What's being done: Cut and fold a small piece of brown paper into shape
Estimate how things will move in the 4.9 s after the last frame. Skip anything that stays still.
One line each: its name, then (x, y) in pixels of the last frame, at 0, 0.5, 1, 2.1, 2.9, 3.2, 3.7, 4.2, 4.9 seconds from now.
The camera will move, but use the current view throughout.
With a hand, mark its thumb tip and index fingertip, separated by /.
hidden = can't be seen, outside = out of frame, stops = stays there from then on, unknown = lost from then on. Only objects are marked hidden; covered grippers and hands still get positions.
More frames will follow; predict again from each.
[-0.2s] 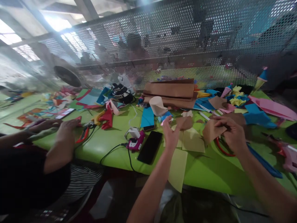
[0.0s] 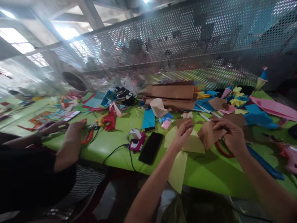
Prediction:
small brown paper piece: (210, 134) (205, 126) (200, 128) (203, 129) (203, 129) (205, 130) (204, 128) (206, 129) (210, 128)
left hand: (193, 128)/(192, 122) (201, 125)/(195, 118) (199, 125)/(190, 114) (205, 127)/(203, 131) (203, 127)/(211, 129) (204, 127)/(208, 136) (205, 126)/(202, 133) (207, 130)/(205, 134) (206, 132)/(208, 136)
right hand: (219, 130)/(215, 129) (215, 130)/(212, 128) (206, 134)/(204, 135) (208, 132)/(207, 131) (208, 129)/(210, 131) (210, 130)/(212, 131) (209, 131)/(209, 132) (209, 129)/(210, 130) (213, 126)/(217, 129)

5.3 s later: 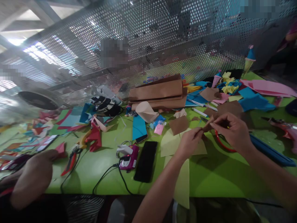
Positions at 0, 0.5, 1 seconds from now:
right hand: (211, 123)/(216, 126) (211, 125)/(212, 120) (210, 127)/(218, 130)

